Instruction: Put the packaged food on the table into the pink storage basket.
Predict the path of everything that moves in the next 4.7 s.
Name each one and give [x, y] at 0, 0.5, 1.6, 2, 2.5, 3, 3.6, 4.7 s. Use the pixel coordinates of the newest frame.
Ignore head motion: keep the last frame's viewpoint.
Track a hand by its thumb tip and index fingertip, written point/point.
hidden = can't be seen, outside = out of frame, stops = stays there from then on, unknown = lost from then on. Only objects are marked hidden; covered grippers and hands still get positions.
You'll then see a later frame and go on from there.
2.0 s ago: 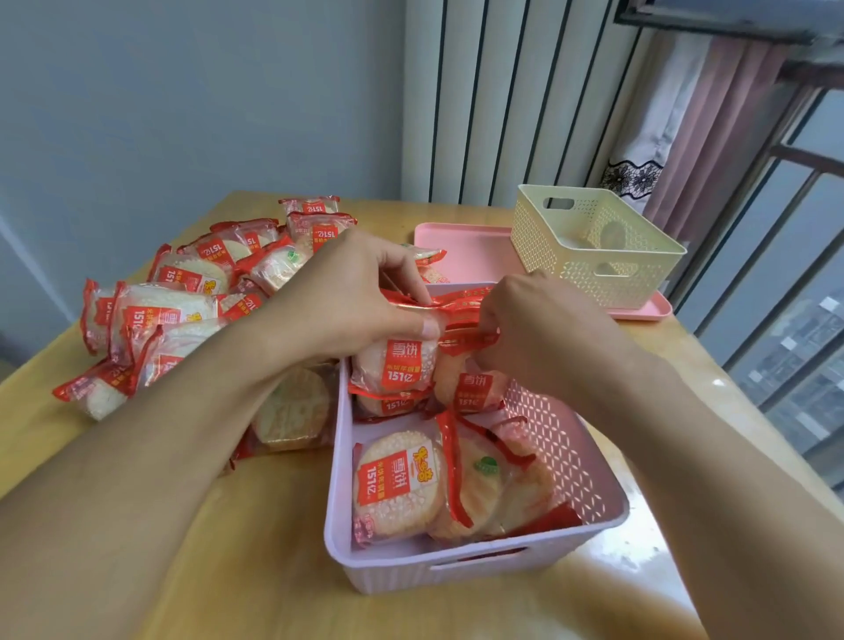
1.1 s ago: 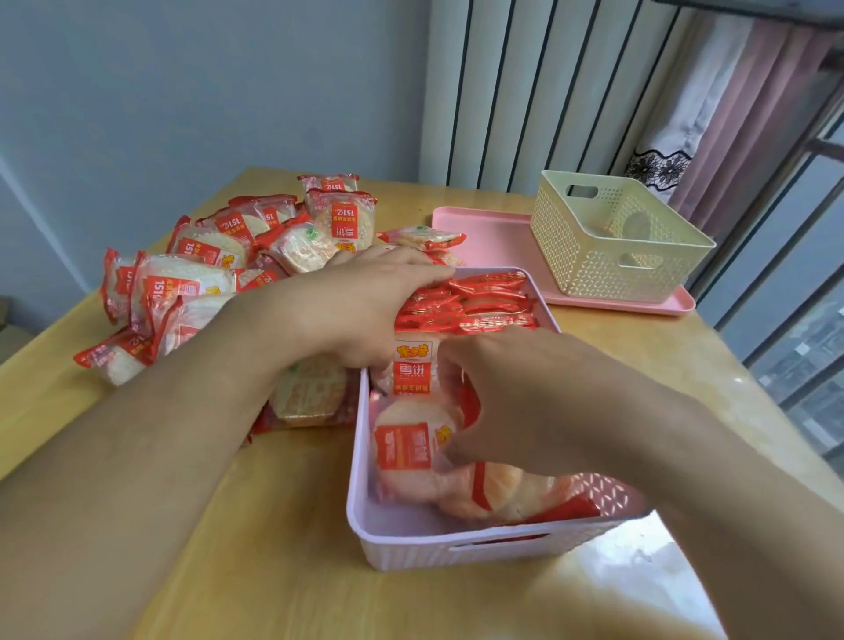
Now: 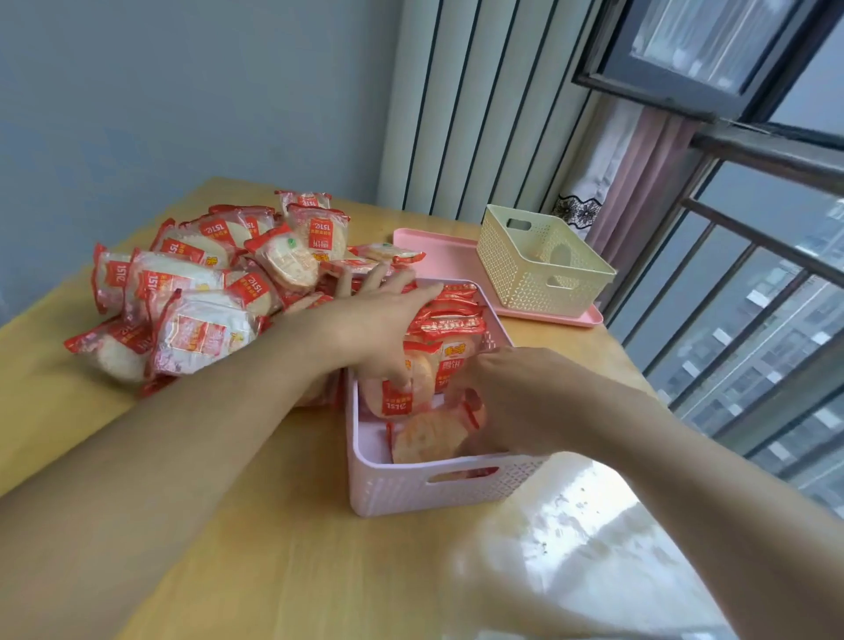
red-edged rice cracker packet: [435, 433] [512, 308] [460, 353] [465, 365] stops
red-edged rice cracker packet: [483, 427] [483, 427] [483, 427] [483, 427] [460, 427] [461, 430] [477, 444] [474, 340]
left hand: [410, 390]/[439, 280] [448, 262]/[447, 255] [397, 376]/[426, 262] [412, 381]/[426, 269] [417, 382]/[429, 275] [413, 376]/[428, 274] [403, 373]/[432, 279] [416, 318]/[429, 262]
right hand: [451, 451]/[443, 401] [503, 326]/[515, 297] [473, 352]/[468, 325] [472, 353]/[469, 322] [481, 440]/[460, 422] [471, 450]/[469, 414] [495, 395]/[488, 375] [462, 317]/[501, 305]

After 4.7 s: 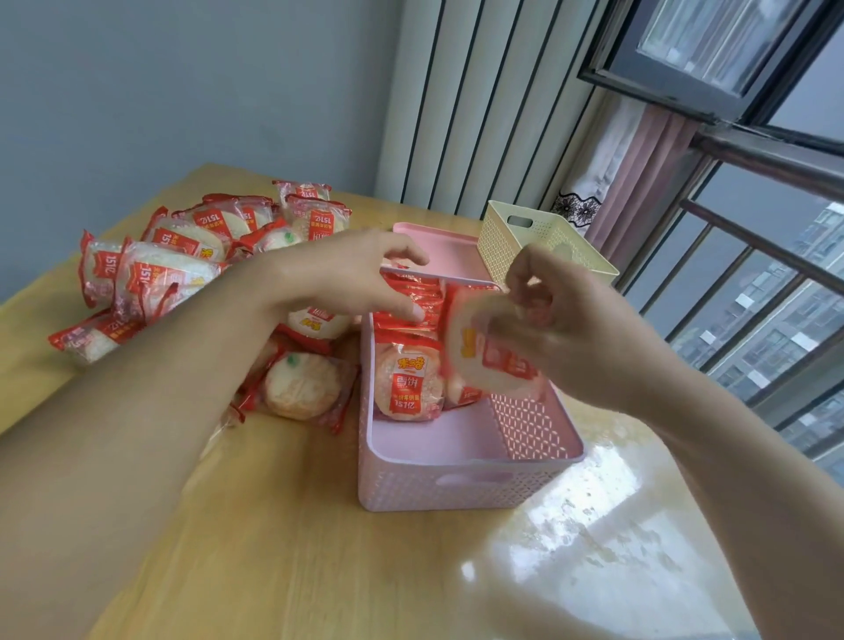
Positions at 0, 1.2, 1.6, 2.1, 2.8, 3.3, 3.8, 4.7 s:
red-edged rice cracker packet: [491, 343] [409, 396] stops
red-edged rice cracker packet: [200, 330] [200, 330] [200, 330] [199, 328] [244, 253] [492, 234] [437, 257] [518, 221]
red-edged rice cracker packet: [166, 275] [166, 275] [166, 275] [142, 270] [215, 202] [463, 280] [424, 291] [437, 276]
left hand: [423, 317]/[436, 258] [401, 293]/[395, 213] [211, 240]/[151, 176] [170, 246]/[133, 229] [228, 203]/[220, 205] [448, 206]/[442, 217] [395, 244]/[391, 219] [440, 293]/[427, 242]
right hand: [477, 318]/[519, 307] [434, 337]/[431, 308] [254, 317]/[244, 237] [204, 355]/[228, 230] [244, 282]/[261, 192] [491, 239]/[490, 203] [433, 263]/[434, 246] [521, 258]/[520, 221]

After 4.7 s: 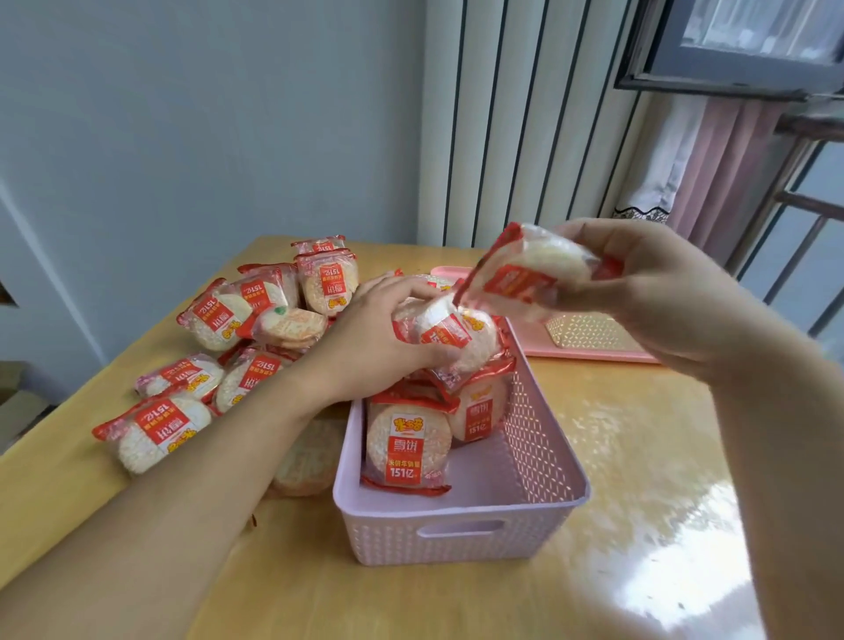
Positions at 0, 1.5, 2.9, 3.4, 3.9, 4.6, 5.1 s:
red-edged rice cracker packet: [527, 272] [481, 422] [481, 422] [481, 422] [481, 422] hidden hidden
red-edged rice cracker packet: [451, 337] [447, 314] [407, 467] [402, 461] [409, 464] stops
red-edged rice cracker packet: hidden hidden [423, 325] [416, 303] [435, 294] [486, 429] [485, 437]
left hand: [459, 354]/[443, 297] [454, 326]/[439, 283] [437, 312]/[421, 283] [422, 297]/[405, 267] [437, 289]/[414, 259] [384, 488]/[445, 322] [410, 500]/[453, 330]
right hand: [541, 312]/[532, 270] [460, 309]/[474, 304] [423, 481]/[417, 419] [406, 452]/[435, 396] [460, 340]/[506, 315] [498, 418]/[493, 379] [491, 421]/[483, 370]

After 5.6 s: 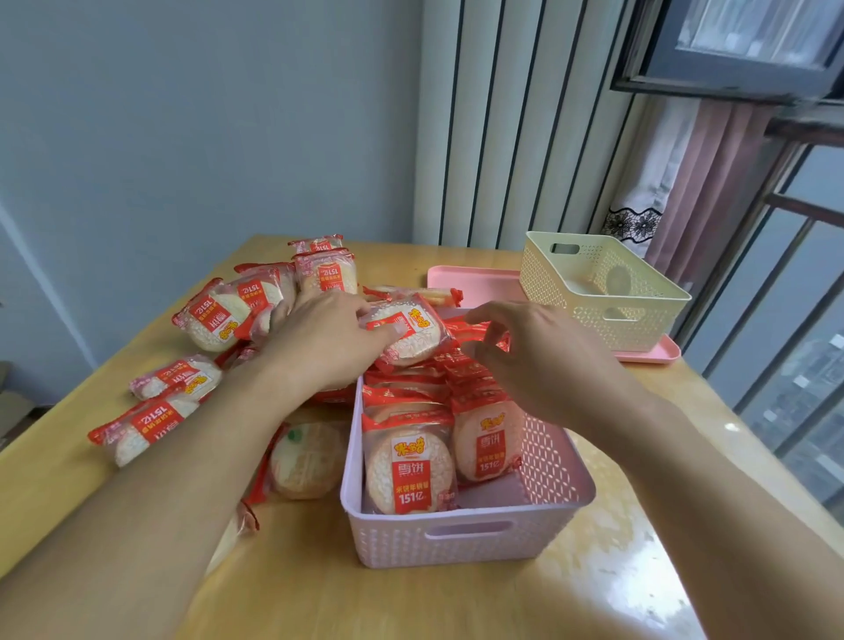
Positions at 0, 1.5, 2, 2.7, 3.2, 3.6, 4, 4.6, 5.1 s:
red-edged rice cracker packet: [404, 330] [407, 474] [402, 462] stops
red-edged rice cracker packet: [419, 296] [419, 296] [419, 296] [398, 300] [400, 268] [471, 295] [502, 421] [489, 456] [486, 445]
left hand: [404, 319]/[373, 309] [385, 313]/[373, 285] [380, 301]/[379, 296] [382, 307]/[378, 294] [375, 229]/[394, 275] [444, 263]/[441, 312] [401, 486]/[447, 326] [416, 483]/[448, 324] [242, 300]/[169, 248]
right hand: [460, 337]/[461, 312] [410, 507]/[393, 387] [417, 465]/[415, 395] [422, 288]/[422, 256] [427, 315]/[420, 292] [487, 272]/[485, 260] [499, 420]/[499, 385] [488, 446]/[482, 404] [302, 333]/[290, 294]

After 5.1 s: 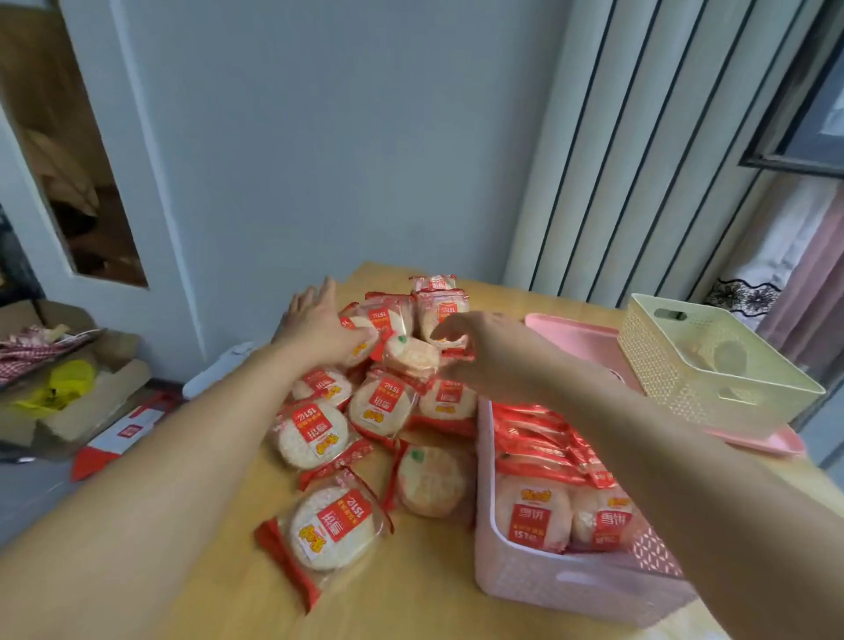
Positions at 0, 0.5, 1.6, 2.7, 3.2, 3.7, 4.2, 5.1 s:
red-edged rice cracker packet: [382, 402] [381, 390] [375, 375] [563, 330] [612, 387] [618, 354] [539, 456] [523, 475]
red-edged rice cracker packet: hidden hidden hidden hidden hidden [652, 401] [652, 401] [616, 379]
red-edged rice cracker packet: [353, 335] [334, 319] [303, 368] [441, 288] [518, 369] [515, 360] [514, 365] [518, 370]
red-edged rice cracker packet: [313, 431] [313, 431] [298, 416] hidden hidden hidden hidden hidden
left hand: [378, 328]/[325, 276] [313, 308]/[311, 308] [312, 415]/[320, 387] [446, 275]/[445, 291] [540, 353]/[473, 317] [534, 338]/[494, 302] [528, 351]/[513, 341] [531, 341]/[511, 342]
right hand: [440, 368]/[430, 331] [386, 417]/[384, 330] [365, 391]/[397, 356] [539, 341]/[555, 327] [598, 369]/[600, 376] [600, 344]/[609, 336] [549, 449]/[547, 411] [611, 366]/[632, 356]

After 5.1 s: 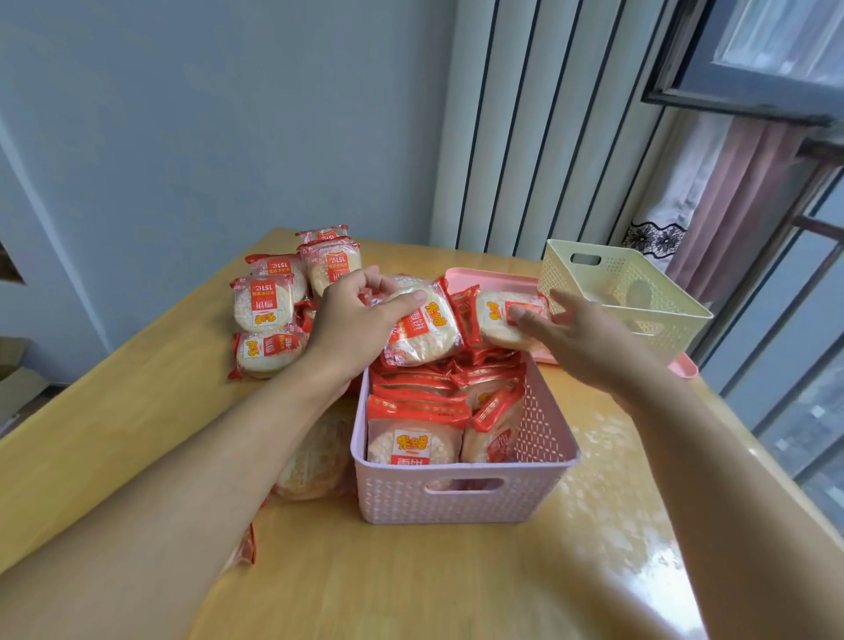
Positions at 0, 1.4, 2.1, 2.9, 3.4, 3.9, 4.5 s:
red-edged rice cracker packet: [508, 318] [495, 426] [486, 428] [497, 431] hidden hidden hidden
red-edged rice cracker packet: [418, 323] [417, 316] [424, 307] [447, 308] [417, 437] [412, 442] [402, 445]
left hand: [426, 288]/[405, 292] [423, 279]/[412, 283] [415, 268]/[410, 272] [449, 253]/[451, 267] [423, 295]/[390, 271] [414, 304]/[399, 278] [410, 307]/[404, 281]
right hand: [511, 308]/[539, 298] [469, 455]/[464, 382] [500, 429]/[484, 382] [458, 301]/[471, 286] [429, 454]/[420, 413] [415, 451]/[416, 406] [412, 436]/[426, 414]

